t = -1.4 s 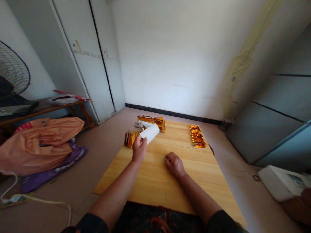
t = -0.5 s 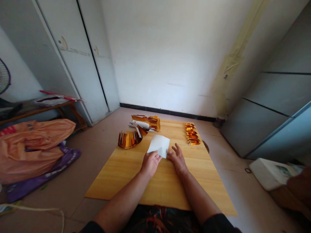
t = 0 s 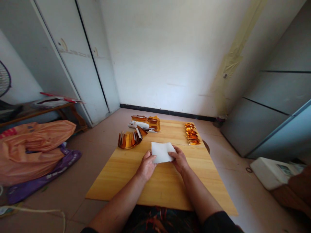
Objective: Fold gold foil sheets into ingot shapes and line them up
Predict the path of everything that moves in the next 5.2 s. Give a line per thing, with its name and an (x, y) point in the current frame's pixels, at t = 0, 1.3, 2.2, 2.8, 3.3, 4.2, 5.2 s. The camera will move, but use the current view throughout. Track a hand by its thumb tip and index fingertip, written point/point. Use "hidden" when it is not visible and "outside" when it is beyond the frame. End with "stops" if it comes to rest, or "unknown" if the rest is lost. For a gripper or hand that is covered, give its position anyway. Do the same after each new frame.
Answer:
gold foil sheet with white back: (163, 152) (161, 162) (161, 157) (159, 154) (161, 154) (159, 153) (158, 153)
left hand: (156, 155)/(156, 150) (155, 166)/(164, 159) (159, 159)/(160, 160) (156, 158)/(157, 144) (156, 160)/(158, 156) (157, 157)/(156, 153) (158, 158)/(156, 154)
right hand: (169, 153)/(170, 146) (165, 177)/(163, 166) (167, 161)/(165, 156) (165, 153)/(164, 149) stops

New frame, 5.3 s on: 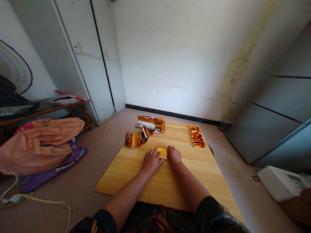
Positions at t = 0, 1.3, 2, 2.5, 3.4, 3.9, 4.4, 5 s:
left hand: (162, 159)/(161, 155) (158, 158)/(159, 155) (154, 158)/(159, 154) (153, 158)/(159, 154) (157, 162)/(159, 155) (159, 163)/(159, 156) (157, 156)/(159, 156) (156, 153)/(157, 148)
right hand: (169, 152)/(169, 150) (164, 157)/(161, 158) (159, 159)/(162, 156) (171, 160)/(171, 159) (165, 161)/(163, 161) (165, 159)/(163, 159) (167, 158)/(165, 157) (168, 151)/(168, 151)

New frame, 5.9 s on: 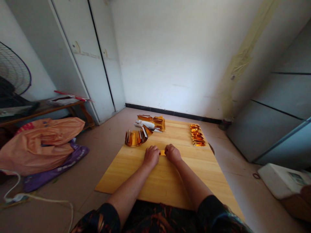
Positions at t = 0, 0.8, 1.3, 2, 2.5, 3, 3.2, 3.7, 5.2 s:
right hand: (167, 150)/(165, 152) (164, 155)/(166, 152) (172, 155)/(168, 153) (171, 152)/(171, 148) (170, 153)/(169, 152) (170, 157)/(168, 157) (170, 156)/(169, 157) (170, 153)/(171, 154) (166, 153)/(165, 153)

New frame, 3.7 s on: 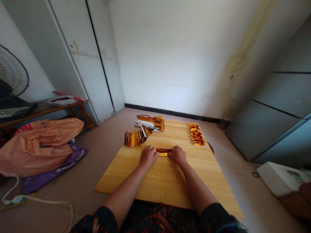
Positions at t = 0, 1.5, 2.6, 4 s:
left hand: (158, 153)/(156, 155) (158, 154)/(160, 156) (155, 154)/(159, 154) (161, 157)/(163, 151)
right hand: (170, 153)/(171, 154) (165, 153)/(165, 153) (172, 156)/(170, 155) (175, 160)/(174, 160)

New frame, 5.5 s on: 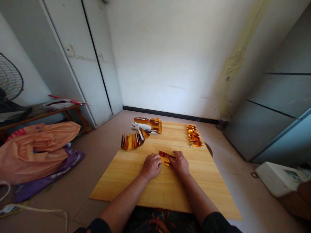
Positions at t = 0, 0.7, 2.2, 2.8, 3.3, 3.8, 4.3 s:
left hand: (159, 164)/(161, 165) (160, 164)/(164, 163) (163, 160)/(163, 161) (161, 157)/(163, 157) (162, 159)/(161, 161) (160, 161)/(160, 160) (159, 160)/(161, 155)
right hand: (171, 157)/(173, 152) (175, 159)/(173, 153) (173, 158)/(173, 157) (173, 161)/(172, 161) (172, 160)/(172, 159) (174, 161)/(171, 158) (172, 163)/(170, 162)

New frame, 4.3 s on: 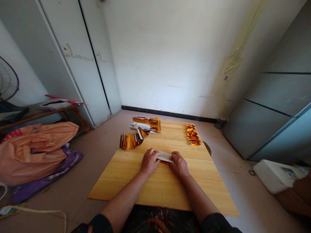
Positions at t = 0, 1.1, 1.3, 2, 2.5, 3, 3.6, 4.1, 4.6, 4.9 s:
gold foil sheet with white back: (165, 157) (165, 162) (165, 162) (164, 163) (163, 165) (163, 164) (165, 166) (165, 166) (166, 164) (165, 162)
left hand: (158, 159)/(160, 154) (161, 162)/(159, 163) (161, 161)/(161, 163) (161, 165)/(164, 165) (158, 165)/(162, 161) (159, 166)/(161, 165) (161, 166)/(164, 164) (163, 173)/(166, 166) (163, 169)/(163, 169) (162, 169)/(163, 168)
right hand: (171, 162)/(169, 161) (172, 158)/(170, 153) (171, 157)/(169, 156) (168, 158)/(164, 157) (165, 163)/(162, 161) (167, 167)/(165, 164) (170, 173)/(169, 171) (169, 171)/(169, 169) (170, 172)/(169, 170) (169, 168)/(170, 171)

